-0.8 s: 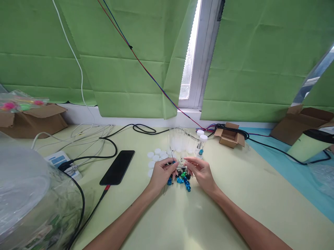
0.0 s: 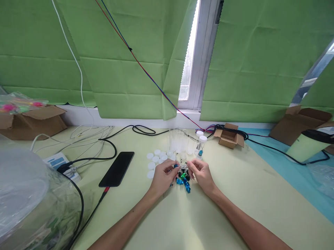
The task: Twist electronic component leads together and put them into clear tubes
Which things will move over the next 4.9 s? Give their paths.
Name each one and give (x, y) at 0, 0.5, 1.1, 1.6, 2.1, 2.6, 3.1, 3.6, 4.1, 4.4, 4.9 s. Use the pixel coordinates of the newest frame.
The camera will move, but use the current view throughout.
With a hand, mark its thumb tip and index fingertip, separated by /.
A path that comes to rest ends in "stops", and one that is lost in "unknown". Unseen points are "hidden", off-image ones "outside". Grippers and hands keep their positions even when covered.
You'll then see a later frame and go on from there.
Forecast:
blue component with wire leads: (176, 166) (174, 164) (174, 165) (175, 164) (175, 165) (173, 164) (170, 162) (171, 163) (172, 164) (172, 164) (171, 166)
thin metal wire lead: (184, 165) (183, 163) (183, 164) (183, 164) (184, 164) (184, 163) (190, 158) (189, 158) (192, 161) (191, 162) (190, 161)
left hand: (181, 166)/(181, 168) (180, 164)/(179, 166) (181, 164)/(180, 165) (180, 165)/(179, 166) (181, 164)/(180, 166) (180, 163)/(180, 163) (173, 159)/(167, 156) (176, 160)/(175, 163) (177, 162)/(176, 165) (177, 162)/(176, 165) (173, 158)/(174, 164)
right hand: (188, 161)/(190, 171) (188, 161)/(186, 161) (187, 163)/(186, 166) (187, 163)/(189, 169) (187, 163)/(190, 172) (189, 162)/(188, 170) (192, 158)/(193, 165) (193, 157)/(193, 163) (194, 158)/(195, 164) (194, 162)/(194, 166) (191, 160)/(192, 164)

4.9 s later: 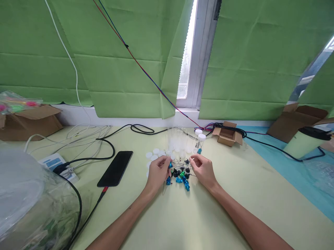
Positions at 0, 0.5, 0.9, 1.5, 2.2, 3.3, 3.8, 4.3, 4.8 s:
thin metal wire lead: (188, 160) (184, 162) (181, 165) hidden hidden hidden hidden hidden hidden
right hand: (190, 158)/(190, 162) (186, 163)/(184, 163) (184, 167)/(181, 167) (185, 166)/(180, 166) (180, 171)/(177, 169) (180, 169)/(178, 172) (185, 162)/(184, 165) (182, 163)/(182, 166) (179, 169)/(178, 166)

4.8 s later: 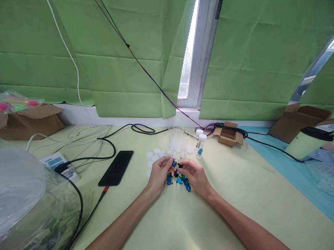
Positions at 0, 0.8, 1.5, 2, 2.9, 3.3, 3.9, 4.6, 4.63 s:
left hand: (175, 158)/(175, 161) (177, 159)/(176, 161) (178, 160)/(178, 161) (181, 164)/(180, 161) stops
right hand: (179, 169)/(178, 166) (180, 169)/(177, 167) (182, 166)/(181, 164) stops

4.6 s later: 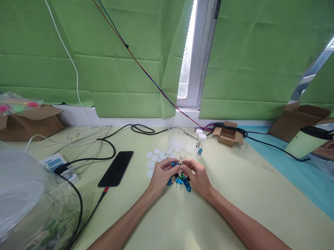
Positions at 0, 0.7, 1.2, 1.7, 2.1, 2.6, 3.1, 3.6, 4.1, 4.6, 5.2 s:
right hand: (183, 165)/(181, 165) (184, 164)/(184, 174) (183, 165)/(182, 166) (184, 164)/(183, 171) (185, 163)/(187, 175) (183, 166)/(181, 166) (183, 165)/(182, 172) (185, 164)/(188, 175) (183, 165)/(182, 166) (185, 163)/(187, 174) (184, 165)/(183, 167)

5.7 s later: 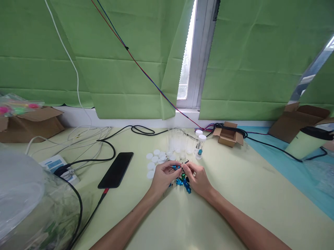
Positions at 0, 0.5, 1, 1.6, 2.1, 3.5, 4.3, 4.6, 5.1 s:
right hand: (184, 165)/(183, 175) (185, 165)/(185, 173) (183, 167)/(182, 171) (185, 165)/(189, 176) (184, 167)/(182, 167) (183, 166)/(182, 176) (183, 167)/(182, 169) stops

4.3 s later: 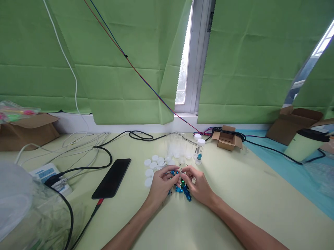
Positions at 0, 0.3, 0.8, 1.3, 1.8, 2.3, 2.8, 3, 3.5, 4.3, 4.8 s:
right hand: (183, 173)/(182, 175) (183, 172)/(182, 179) (183, 173)/(181, 178) (183, 174)/(181, 181) (182, 174)/(181, 175) (183, 173)/(182, 181) (183, 173)/(182, 179) (182, 174)/(181, 175) (184, 172)/(185, 184) (183, 174)/(180, 177) (184, 172)/(187, 184)

